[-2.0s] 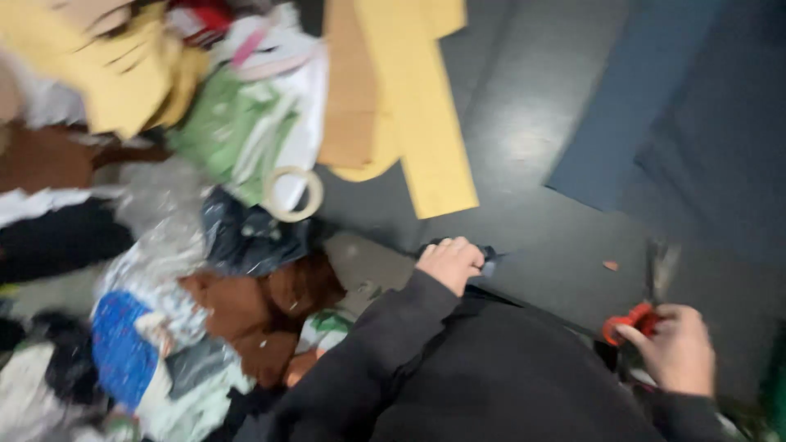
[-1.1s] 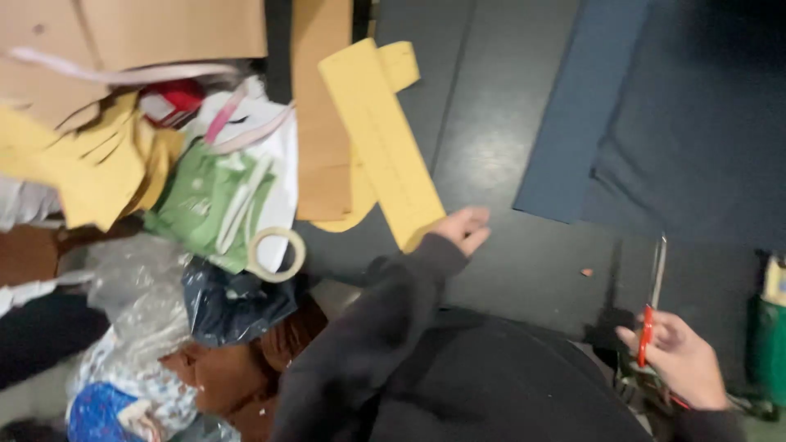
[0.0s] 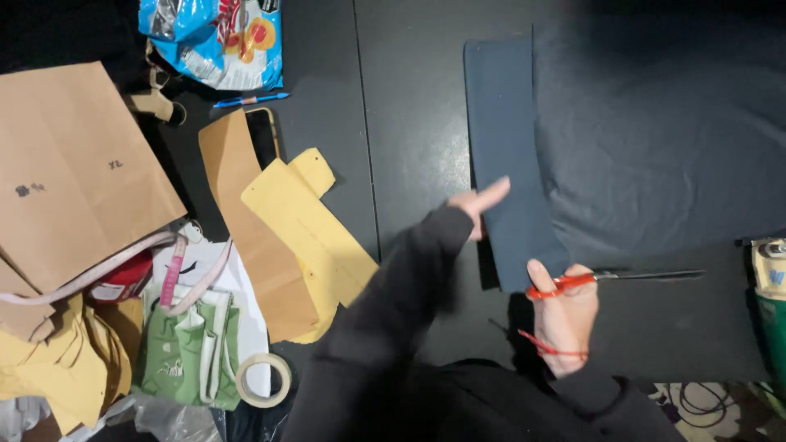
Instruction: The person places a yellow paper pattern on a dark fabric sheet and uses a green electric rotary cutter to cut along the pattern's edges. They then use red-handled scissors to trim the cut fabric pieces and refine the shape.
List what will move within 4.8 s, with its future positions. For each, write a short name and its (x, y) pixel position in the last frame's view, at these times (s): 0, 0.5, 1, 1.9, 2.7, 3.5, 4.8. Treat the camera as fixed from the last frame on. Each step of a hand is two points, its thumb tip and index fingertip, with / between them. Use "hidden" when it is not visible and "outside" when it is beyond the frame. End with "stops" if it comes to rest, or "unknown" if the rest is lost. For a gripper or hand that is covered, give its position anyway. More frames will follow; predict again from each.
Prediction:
red-handled scissors: (598, 277) (653, 317) (512, 267) (573, 317) (541, 318) (518, 321) (463, 339)
dark blue fabric strip: (510, 166) (492, 262) (390, 352) (442, 326) (452, 345) (452, 346) (391, 309)
left hand: (502, 180)/(523, 195) (372, 202)/(374, 201) (327, 400)/(288, 395) (447, 325)/(475, 313) (450, 308)/(488, 310) (459, 305)/(492, 309) (464, 307)/(490, 296)
right hand: (536, 268)/(565, 276) (588, 338)/(623, 332) (504, 303)/(512, 281) (605, 338)/(581, 299) (570, 336)/(549, 304) (546, 334)/(522, 307) (480, 354)/(480, 336)

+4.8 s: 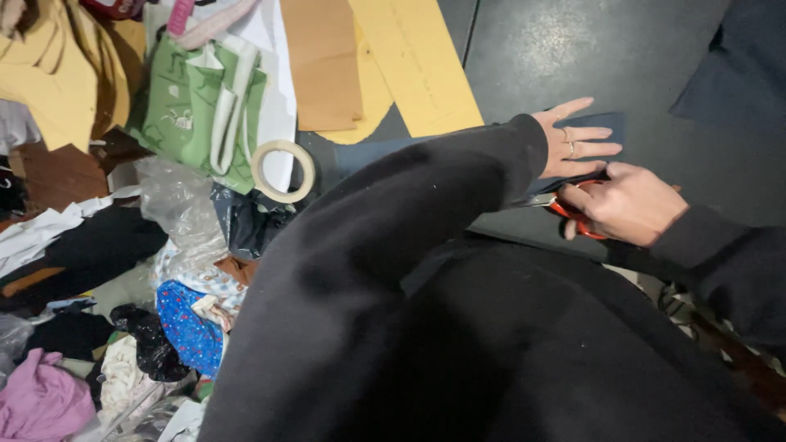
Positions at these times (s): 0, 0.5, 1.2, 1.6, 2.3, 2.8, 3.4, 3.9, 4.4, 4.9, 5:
red-handled scissors: (555, 199) (534, 202) (492, 197) (461, 202) (444, 202) (414, 207) (396, 212) (396, 205) (394, 203) (387, 217) (385, 218)
dark blue fabric strip: (491, 133) (513, 158) (498, 155) (499, 149) (504, 148) (515, 153) (514, 154) (509, 151) (513, 155) (523, 155) (525, 154)
left hand: (559, 170)/(596, 166) (457, 179)/(483, 181) (440, 170)/(478, 185) (443, 171)/(477, 184) (443, 166)/(481, 176) (447, 169)/(475, 169) (447, 166)/(490, 173) (449, 157)/(486, 163) (451, 169)/(494, 171) (455, 160)/(501, 171) (458, 159)/(502, 171)
right hand: (569, 220)/(579, 199) (557, 236)/(555, 187) (522, 232)/(519, 186) (493, 237)/(498, 194) (478, 220)/(479, 198) (450, 227)/(450, 201) (427, 224)/(427, 200) (426, 234)/(429, 203) (421, 232)/(406, 194) (412, 234)/(402, 206) (413, 236)/(404, 211)

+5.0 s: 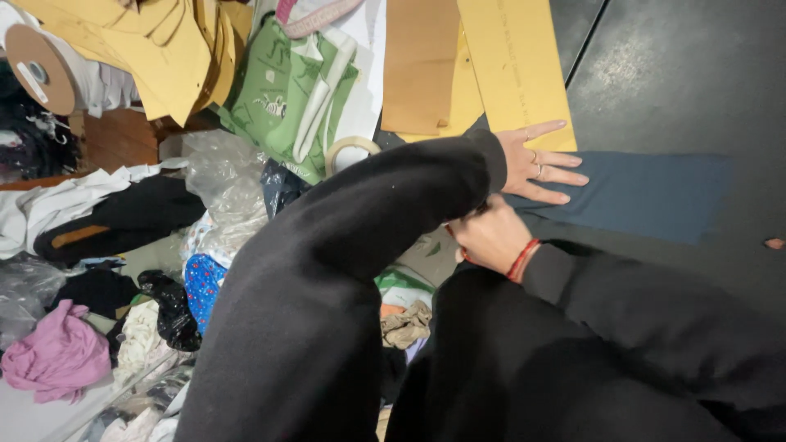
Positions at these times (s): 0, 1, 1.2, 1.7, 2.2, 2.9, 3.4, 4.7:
red-handled scissors: (452, 226) outside outside stops
dark blue fabric strip: (596, 192) (547, 197) (602, 190) (585, 153) (627, 112) outside outside outside
long yellow paper pattern: (513, 68) (513, 68) (513, 68) (513, 68) (513, 68) (513, 68) (575, 23) outside
left hand: (524, 182)/(568, 203) (437, 202)/(417, 194) (486, 196)/(470, 182) (461, 115)/(457, 102) (463, 71)/(470, 56) (601, 111)/(586, 93) (559, 71)/(499, 41) (646, 349)/(645, 342)

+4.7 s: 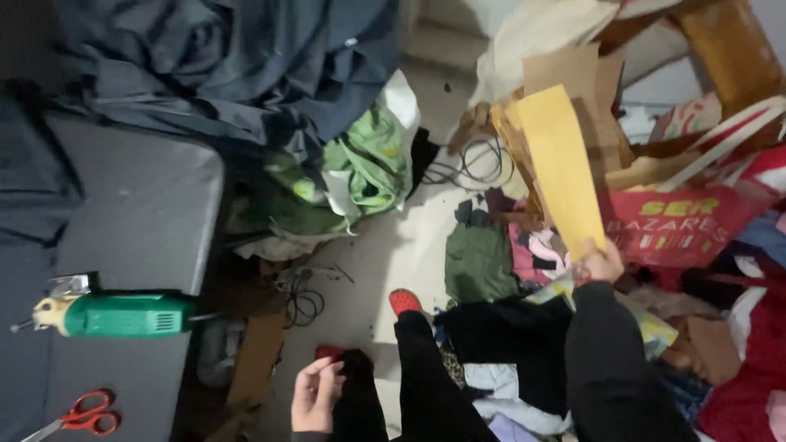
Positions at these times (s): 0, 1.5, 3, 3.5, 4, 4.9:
large dark fabric sheet: (31, 209) (82, 205) (52, 364) outside (9, 400) outside
green electric rotary cutter: (113, 316) outside outside stops
left hand: (329, 373)/(330, 363) (75, 417)/(67, 420) outside outside outside outside
right hand: (589, 239)/(592, 234) (160, 335)/(128, 315) unknown

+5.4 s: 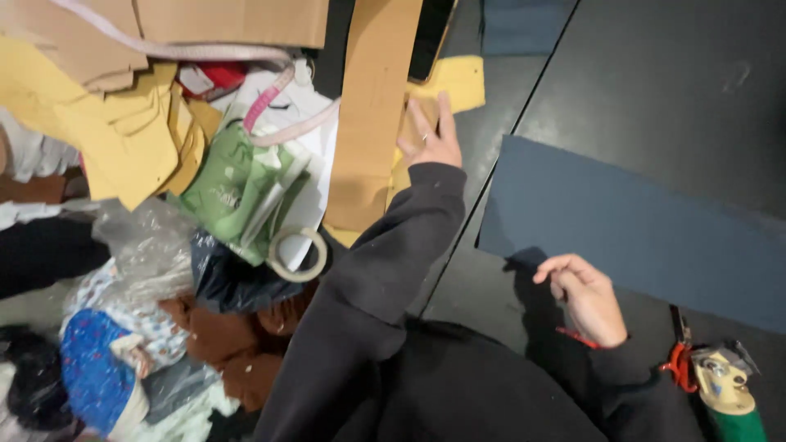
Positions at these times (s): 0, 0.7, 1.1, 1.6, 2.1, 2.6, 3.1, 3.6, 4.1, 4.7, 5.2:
tan paper pattern with rounded corner: (420, 129) (554, 243) (552, 251) (542, 249) (544, 250) (538, 251) (535, 240) (542, 234) (527, 245) (534, 248) (541, 249)
tan paper pattern with curved edge: hidden (486, 215) (493, 223) (385, 147) (379, 142) stops
small pink tailor's chalk: hidden hidden hidden hidden hidden (629, 277) (496, 248) (466, 260) (513, 184) (579, 215) (616, 259)
left hand: (430, 142)/(436, 99) (543, 313)/(562, 302) (497, 237)/(491, 212) (358, 197)/(342, 187) (542, 307)/(562, 277) (527, 302)/(559, 278) (526, 310)/(542, 282) (526, 309)/(536, 282) (532, 296)/(557, 267) (536, 297)/(559, 271) (575, 280)/(606, 254)
right hand: (559, 275)/(546, 269) (612, 255)/(615, 246) (614, 264)/(624, 257) (604, 262)/(613, 252) (598, 261)/(608, 250) (626, 282)/(639, 276) (501, 249)/(501, 242) (472, 262)/(466, 256) (518, 183)/(520, 179) (583, 214)/(584, 209) (622, 257)/(628, 259)

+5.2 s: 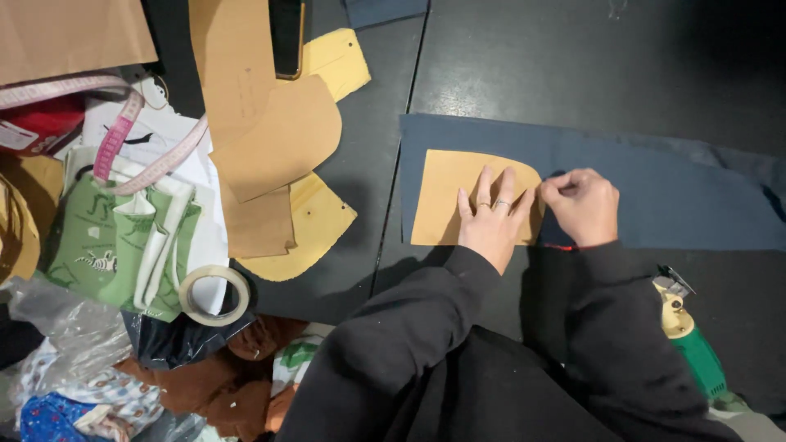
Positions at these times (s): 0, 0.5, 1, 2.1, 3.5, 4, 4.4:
tan paper pattern with rounded corner: (475, 196) (478, 203) (481, 210) (632, 221) (601, 217) (607, 219) (580, 227)
small pink tailor's chalk: (544, 187) (554, 227) hidden hidden hidden (538, 250) (559, 183)
left hand: (509, 223)/(530, 187) (514, 239)/(532, 192) (522, 259)/(529, 200) (553, 326)/(567, 320) (601, 263)/(602, 244) (607, 270)/(612, 235) (589, 269)/(606, 244)
right hand: (548, 184)/(555, 183) (556, 224)/(558, 225) (551, 244)/(549, 241) (700, 252)/(693, 254) (663, 225)/(665, 223) (546, 257)/(541, 253) (562, 191)/(556, 185)

